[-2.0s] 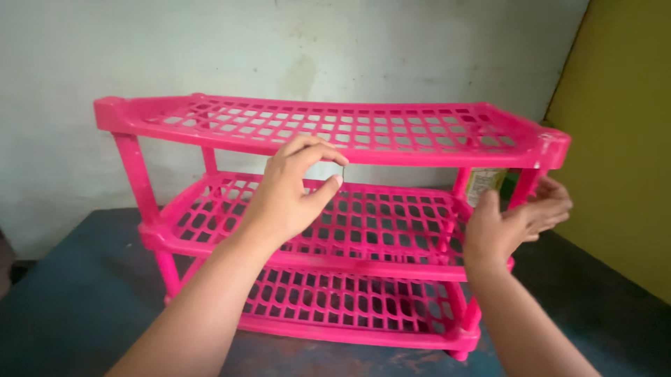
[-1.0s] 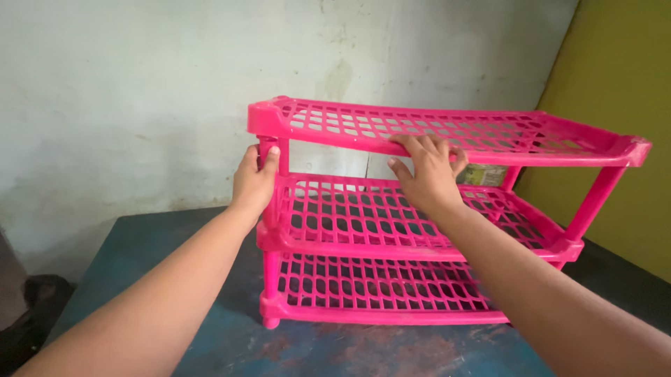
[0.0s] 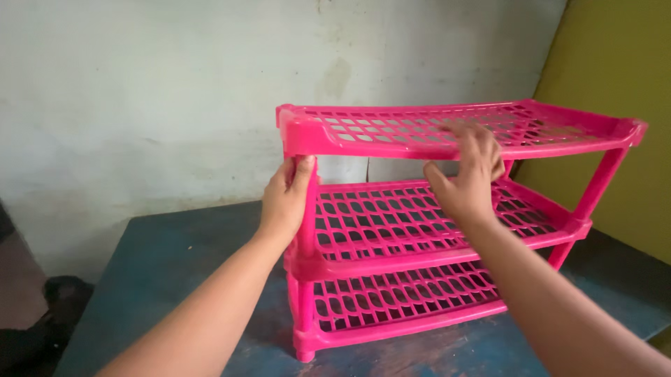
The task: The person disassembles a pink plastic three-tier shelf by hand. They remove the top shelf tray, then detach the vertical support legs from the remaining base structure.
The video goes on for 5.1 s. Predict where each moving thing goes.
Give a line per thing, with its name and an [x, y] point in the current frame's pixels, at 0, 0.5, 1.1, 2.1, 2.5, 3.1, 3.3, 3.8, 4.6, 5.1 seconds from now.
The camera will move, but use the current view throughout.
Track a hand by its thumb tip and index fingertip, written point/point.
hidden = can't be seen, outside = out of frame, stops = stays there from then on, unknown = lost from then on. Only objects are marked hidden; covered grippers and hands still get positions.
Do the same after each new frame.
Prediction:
pink plastic lattice shelf tray: [446, 126] [434, 135] [426, 140] [424, 134] [443, 139] [442, 143] [442, 143] [442, 143] [433, 133] [434, 132]
pink two-tier shelf base with legs: [430, 241] [414, 247] [406, 249] [403, 255] [418, 256] [413, 259] [413, 259] [413, 259] [403, 243] [413, 245]
left hand: [307, 159]/[313, 171] [317, 170]/[322, 182] [335, 188]/[343, 186] [352, 180]/[351, 186] [395, 205]/[390, 203] [352, 199]/[367, 207] [311, 179]/[322, 186] [328, 157]/[323, 145] [327, 148]/[334, 145] [329, 151]/[336, 147]
right hand: [431, 169]/[444, 133] [332, 256]/[346, 221] [310, 269]/[326, 256] [325, 281]/[330, 272] [351, 312]/[364, 288] [373, 267]/[398, 278] [324, 248]/[335, 245] [328, 160]/[340, 161] [328, 123]/[339, 127] [323, 125]/[333, 127]

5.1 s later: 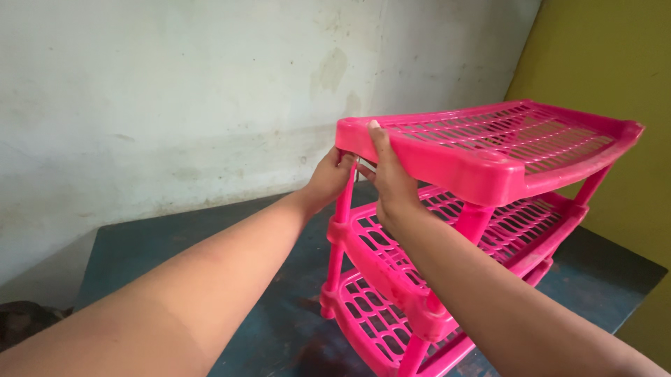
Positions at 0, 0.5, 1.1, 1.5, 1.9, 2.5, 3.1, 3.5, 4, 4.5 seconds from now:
left hand: [351, 153]/[355, 148] [355, 147]/[362, 148] [355, 141]/[362, 139] [357, 144]/[362, 154] [359, 160]/[328, 129] [352, 163]/[373, 129] [341, 171]/[342, 135] [333, 159]/[372, 130] [341, 163]/[362, 143] [336, 165]/[360, 143]
right hand: [374, 128]/[374, 129] [362, 136]/[366, 133] [374, 128]/[373, 128] [357, 152]/[362, 144] [347, 187]/[373, 163] [329, 165]/[338, 175] [331, 168]/[333, 179] [335, 164]/[335, 153] [332, 160]/[339, 164] [338, 153]/[345, 143]

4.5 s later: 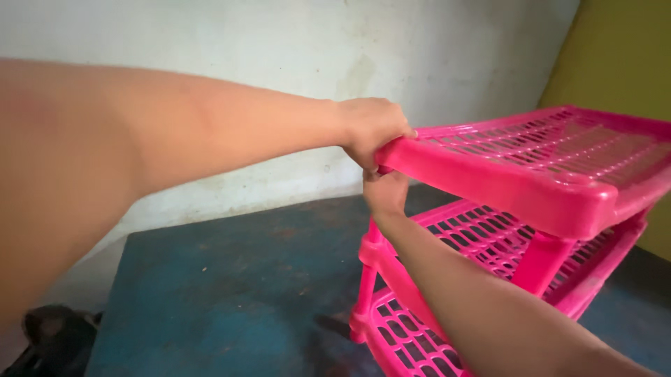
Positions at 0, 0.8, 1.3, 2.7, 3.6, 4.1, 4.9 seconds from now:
pink plastic lattice shelf tray: [550, 152] [565, 155] [567, 147] [557, 150] [560, 149] [576, 153] [567, 141]
pink two-tier shelf base with legs: [501, 270] [503, 273] [509, 271] [499, 271] [503, 269] [513, 270] [515, 265]
left hand: [370, 175]/[395, 152] [376, 172]/[401, 149] [380, 172]/[406, 145] [397, 124]/[401, 153] [422, 129]/[416, 140] [421, 151]/[436, 193] [415, 134]/[428, 150]
right hand: [370, 162]/[378, 152] [368, 169]/[375, 174] [368, 170]/[375, 168] [360, 167]/[365, 168] [366, 168]/[382, 178] [380, 170]/[383, 174] [379, 171]/[381, 171]

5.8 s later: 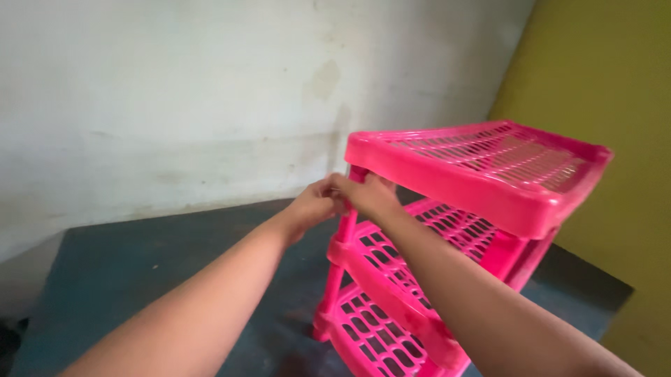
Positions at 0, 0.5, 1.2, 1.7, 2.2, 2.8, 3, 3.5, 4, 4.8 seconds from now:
pink plastic lattice shelf tray: [493, 160] [484, 156] [478, 148] [462, 147] [450, 145] [470, 156] [472, 151] [475, 154] [476, 155] [457, 141]
pink two-tier shelf base with legs: [446, 267] [425, 267] [423, 260] [414, 262] [410, 268] [421, 270] [421, 269] [427, 268] [412, 266] [415, 269]
left hand: [344, 207]/[351, 193] [376, 173]/[377, 166] [379, 167]/[371, 176] [382, 166]/[376, 180] [369, 180]/[357, 152] [353, 184]/[373, 166] [362, 185]/[378, 166] [357, 172]/[374, 148] [415, 194]/[434, 163] [486, 213]/[512, 181]
right hand: [329, 176]/[354, 173] [373, 180]/[349, 122] [369, 168]/[348, 144] [379, 178]/[348, 144] [392, 222]/[403, 211] [341, 191]/[352, 201] [341, 190]/[354, 199] [336, 188]/[345, 199] [399, 222]/[393, 218] [489, 250]/[494, 236]

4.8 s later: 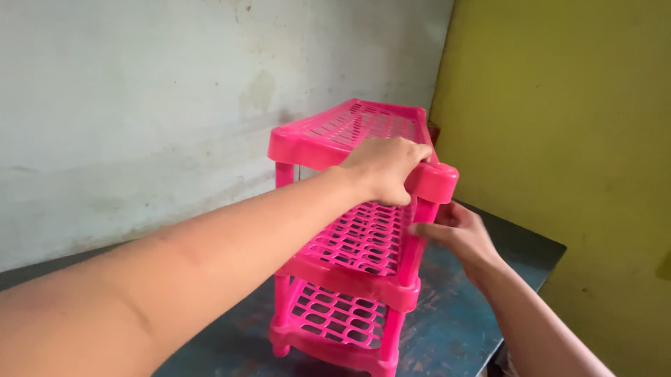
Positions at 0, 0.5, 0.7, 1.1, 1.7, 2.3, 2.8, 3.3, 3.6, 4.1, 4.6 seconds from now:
pink plastic lattice shelf tray: [369, 134] [389, 88] [398, 112] [378, 147] [348, 181] [363, 160] [436, 143] [432, 156] [440, 161] [479, 179] [486, 194]
pink two-tier shelf base with legs: [351, 257] [348, 241] [343, 240] [317, 242] [288, 253] [302, 251] [259, 253] [244, 255] [244, 255] [229, 254] [222, 254]
left hand: [403, 196]/[422, 164] [430, 112]/[435, 80] [428, 102]/[434, 70] [363, 138]/[377, 97] [273, 159]/[294, 139] [264, 214]/[252, 187] [122, 210]/[100, 175] [159, 204]/[127, 170] [257, 215]/[246, 187] [299, 265]/[303, 236] [299, 262]/[305, 235]
right hand: [413, 229]/[418, 215] [389, 215]/[395, 223] [372, 211]/[380, 221] [274, 204]/[282, 218] [412, 201]/[375, 194] [391, 179]/[386, 179] [419, 180]/[430, 163] [419, 201]/[428, 178] [425, 205]/[435, 182] [467, 215]/[475, 201] [506, 230]/[497, 223]

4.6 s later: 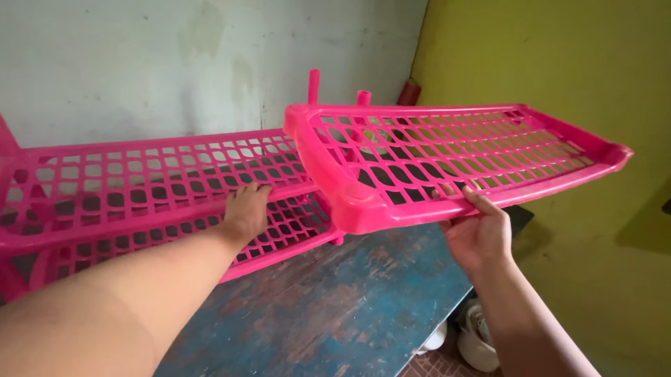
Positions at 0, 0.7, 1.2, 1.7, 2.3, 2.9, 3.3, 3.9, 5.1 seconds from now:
pink plastic lattice shelf tray: [456, 155] [461, 181] [472, 193] [490, 207] [479, 199] [457, 208] [443, 206] [419, 225] [436, 215]
pink two-tier shelf base with legs: [173, 204] [172, 214] [186, 213] [186, 213] [197, 213] [188, 213] [187, 214] [184, 211] [201, 206]
left hand: [259, 216]/[267, 189] [246, 228]/[260, 207] [331, 172]/[349, 188] [382, 235]/[387, 233] [363, 211]/[355, 206] [349, 195]/[344, 200] [313, 200]/[322, 207] [311, 203]/[322, 212] [322, 230]/[320, 221]
right hand: [469, 194]/[463, 186] [507, 223]/[497, 206] [530, 235]/[514, 226] [546, 245]/[532, 237] [489, 210]/[485, 209] [434, 225]/[432, 223] [429, 225]/[423, 225] [400, 259]/[398, 261] [392, 227]/[391, 213]

